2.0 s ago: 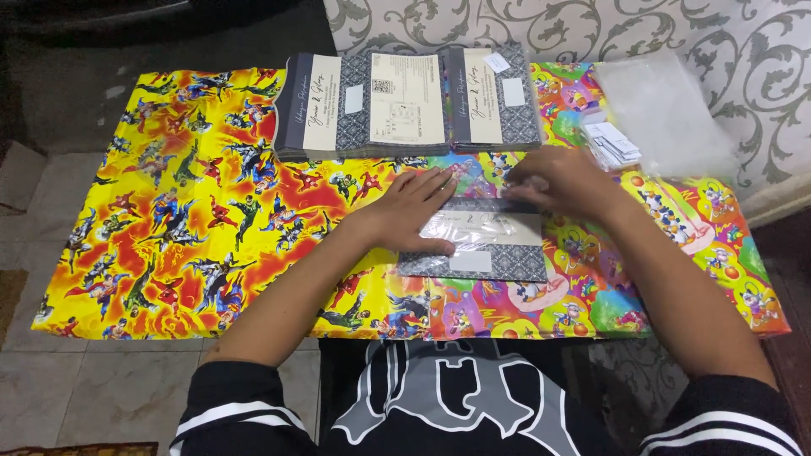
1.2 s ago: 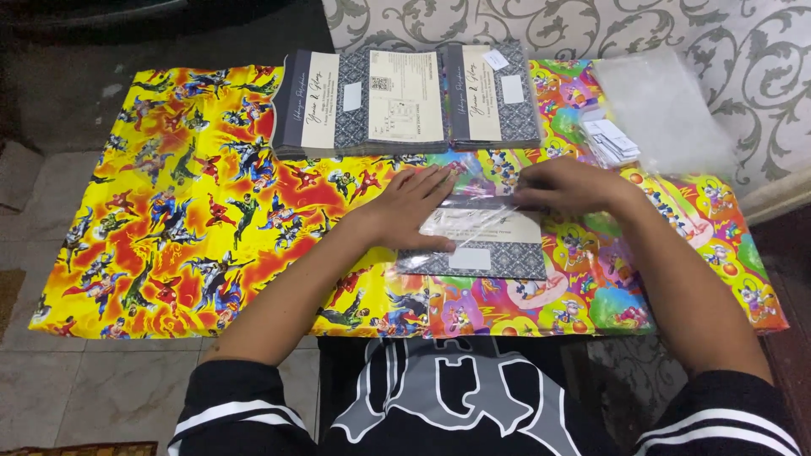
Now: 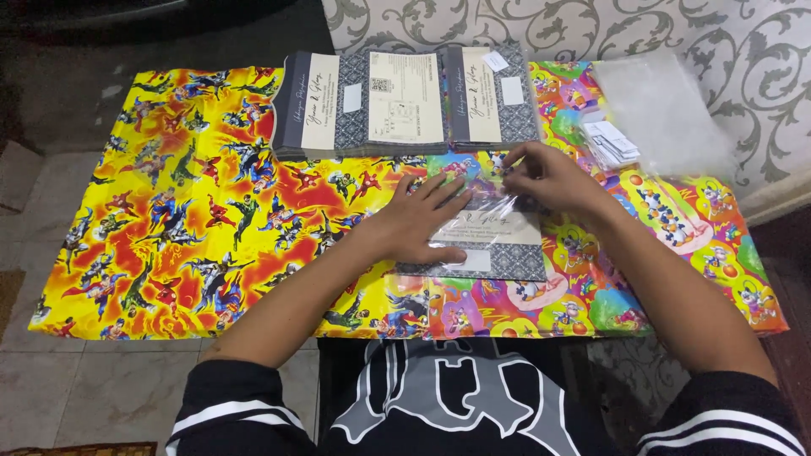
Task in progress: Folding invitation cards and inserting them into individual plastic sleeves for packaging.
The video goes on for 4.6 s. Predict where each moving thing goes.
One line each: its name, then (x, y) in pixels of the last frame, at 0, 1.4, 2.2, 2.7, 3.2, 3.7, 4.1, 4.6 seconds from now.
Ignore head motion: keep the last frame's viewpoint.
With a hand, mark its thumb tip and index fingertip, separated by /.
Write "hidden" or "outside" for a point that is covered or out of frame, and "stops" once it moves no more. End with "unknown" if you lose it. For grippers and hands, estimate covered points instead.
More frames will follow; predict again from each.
folded navy and cream invitation card: (471, 239) (471, 239) (473, 236) (491, 167) (566, 58) (589, 137) (572, 146) (613, 124)
clear plastic sleeve: (464, 220) (462, 223) (438, 239) (425, 241) (427, 235) (440, 253) (445, 259) (438, 246)
left hand: (469, 260)/(471, 196) (447, 221)/(446, 194) (448, 202)/(452, 163) (412, 173)/(427, 133) (421, 158)/(416, 169) (438, 180)/(447, 180) (438, 179)/(448, 181) (434, 173)/(443, 168)
right hand: (505, 186)/(502, 168) (514, 181)/(512, 167) (510, 240)/(506, 200) (549, 169)/(557, 178) (573, 120)/(589, 91) (497, 172)/(504, 179) (514, 196)/(509, 186) (520, 173)/(512, 146)

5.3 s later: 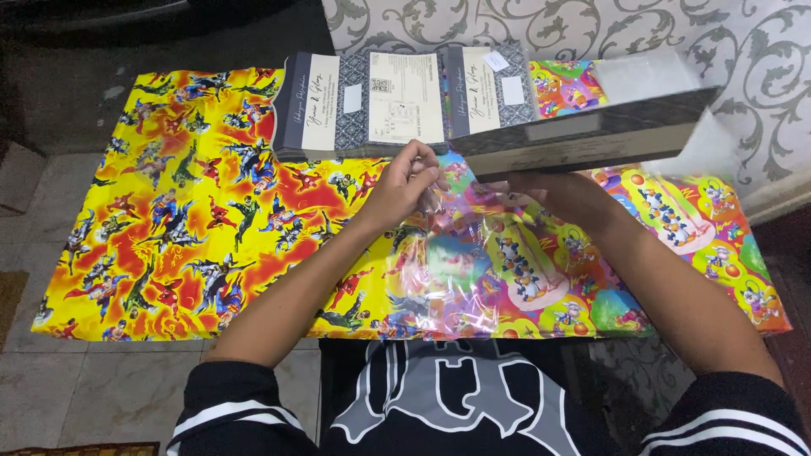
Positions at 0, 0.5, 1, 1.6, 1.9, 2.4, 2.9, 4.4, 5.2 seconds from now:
folded navy and cream invitation card: (580, 139) (571, 128) (538, 108) (534, 103) (526, 109) (515, 102) (509, 112) (488, 140) (474, 157)
clear plastic sleeve: (446, 256) (438, 244) (437, 240) (439, 244) (444, 246) (458, 246) (447, 250) (449, 260) (466, 260)
left hand: (436, 171)/(435, 164) (435, 168)/(437, 163) (433, 159)/(437, 160) (419, 152)/(431, 155) (430, 159)/(436, 161) (433, 166)/(435, 161) (428, 161)/(428, 161) (428, 159)/(429, 142) (433, 168)/(427, 183)
right hand: (500, 191)/(492, 161) (512, 188)/(499, 160) (494, 181)/(489, 171) (500, 175)/(501, 164) (486, 177)/(500, 173) (511, 155)/(515, 146) (512, 163)/(505, 151) (492, 195)/(489, 191) (503, 175)/(508, 197)

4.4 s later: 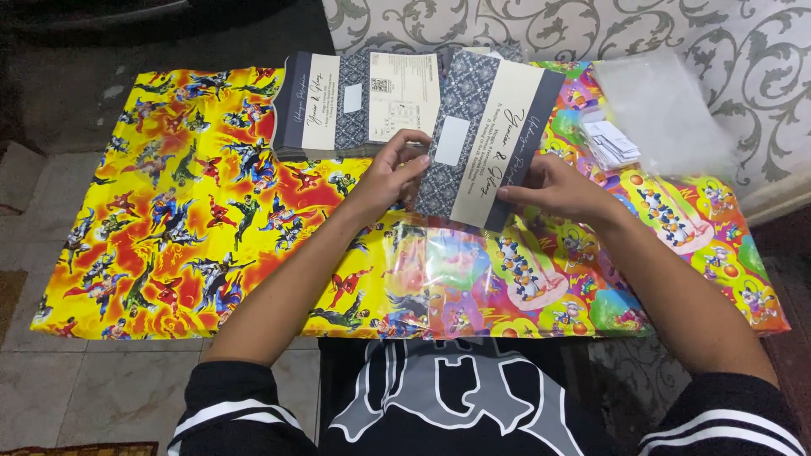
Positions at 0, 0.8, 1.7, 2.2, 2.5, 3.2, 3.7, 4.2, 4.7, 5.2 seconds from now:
folded navy and cream invitation card: (488, 139) (474, 156) (472, 193) (467, 212) (470, 209) (469, 200) (465, 213) (470, 222) stops
clear plastic sleeve: (449, 260) (466, 259) (479, 272) (477, 271) (483, 267) (488, 258) (476, 264) stops
left hand: (428, 159)/(429, 141) (433, 167)/(427, 182) (387, 137)/(410, 203) (401, 144)/(401, 201) (403, 143)/(425, 209) (403, 140)/(420, 204) (391, 142)/(416, 196) (405, 149)/(420, 199) (407, 146)/(427, 197) (414, 143)/(430, 189)
right hand: (492, 194)/(489, 191) (503, 174)/(508, 197) (501, 183)/(513, 211) (505, 178)/(520, 214) (489, 157)/(492, 199) (495, 137)/(503, 191) (493, 173)/(503, 195) (490, 156)/(496, 198) (497, 171)/(508, 191) (496, 167)/(494, 187)

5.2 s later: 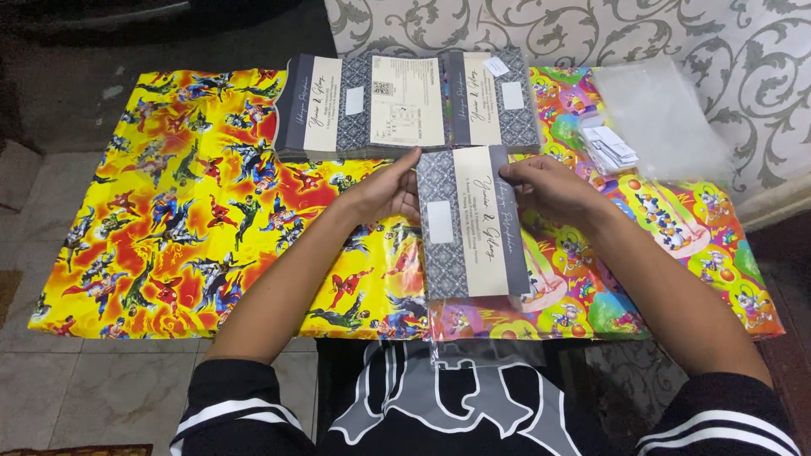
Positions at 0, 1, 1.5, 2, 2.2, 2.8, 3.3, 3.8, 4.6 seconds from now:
folded navy and cream invitation card: (471, 223) (471, 236) (485, 279) (465, 276) (463, 278) (453, 263) stops
clear plastic sleeve: (476, 263) (475, 263) (483, 273) (465, 269) (463, 272) (453, 258) stops
left hand: (416, 146)/(431, 192) (420, 157)/(432, 199) (429, 192)/(439, 199) (432, 197)/(435, 183) (431, 199)/(434, 186) (435, 193)/(434, 174) (436, 192)/(435, 177) (441, 188)/(442, 169) (451, 205)/(449, 195)
right hand: (496, 171)/(494, 191) (503, 149)/(483, 185) (496, 195)/(482, 189) (496, 196)/(483, 184) (496, 201)/(480, 186) (495, 193)/(482, 177) (520, 167)/(515, 148) (602, 142)/(602, 142) (612, 137)/(606, 129)

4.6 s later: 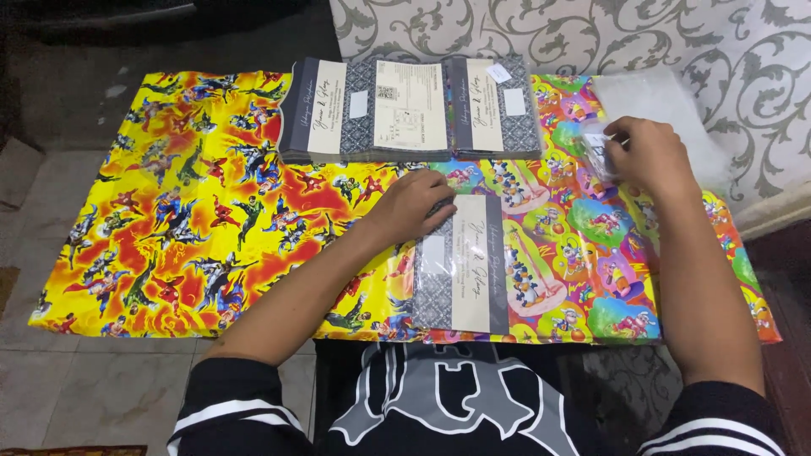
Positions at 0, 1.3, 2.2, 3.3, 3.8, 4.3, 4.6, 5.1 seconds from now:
folded navy and cream invitation card: (459, 262) (456, 268) (459, 265) (468, 250) (478, 246) stops
clear plastic sleeve: (459, 257) (456, 263) (459, 260) (468, 247) (478, 246) stops
small white paper tag: (601, 147) (467, 191) (485, 222) (490, 210) (492, 205) hidden hidden hidden
left hand: (453, 208)/(452, 198) (455, 209)/(467, 195) (454, 208)/(465, 190) (441, 192)/(446, 183) (444, 199)/(442, 194) stops
right hand: (612, 144)/(607, 136) (480, 190)/(471, 174) (488, 189)/(487, 183) (499, 191)/(498, 185) (499, 186)/(491, 180) (485, 203)/(473, 191) (484, 204)/(473, 185) (479, 215)/(468, 175)

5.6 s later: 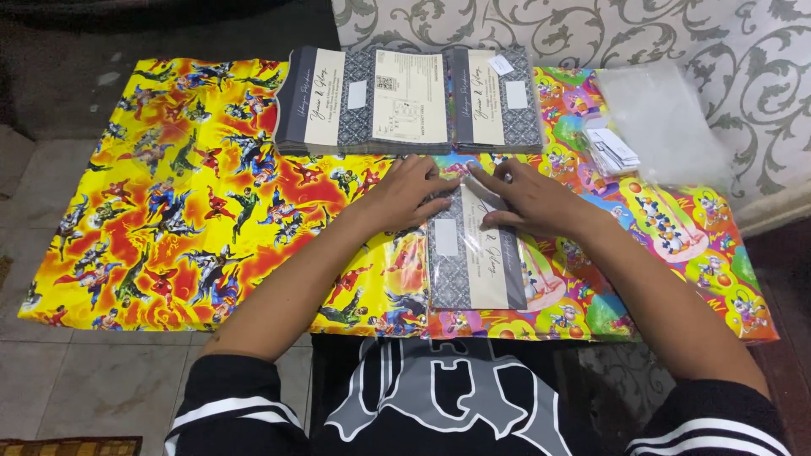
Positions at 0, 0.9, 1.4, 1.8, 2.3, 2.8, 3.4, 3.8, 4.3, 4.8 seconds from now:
folded navy and cream invitation card: (476, 243) (475, 243) (474, 244) (471, 247) (472, 247) (475, 248) (471, 248) (471, 241) (443, 134) (495, 98)
clear plastic sleeve: (476, 243) (475, 243) (474, 244) (471, 247) (472, 247) (475, 248) (471, 248) (471, 241) (443, 134) (495, 98)
small white paper tag: hidden hidden (489, 202) (495, 206) (495, 207) (495, 208) (497, 210) (493, 198) (443, 97) (511, 74)
left hand: (447, 199)/(457, 183) (447, 200)/(456, 186) (447, 201)/(453, 186) (445, 203)/(443, 187) (445, 206)/(431, 189) (447, 208)/(427, 195) (446, 204)/(446, 181) (446, 203)/(447, 172) (405, 129)/(360, 84) (428, 171)/(422, 124)
right hand: (476, 216)/(466, 171) (477, 220)/(467, 183) (493, 203)/(485, 190) (515, 199)/(508, 199) (516, 194)/(514, 201) (501, 196)/(500, 179) (504, 198)/(504, 180) (505, 192)/(505, 165) (509, 180)/(507, 145) (526, 153)/(535, 125)

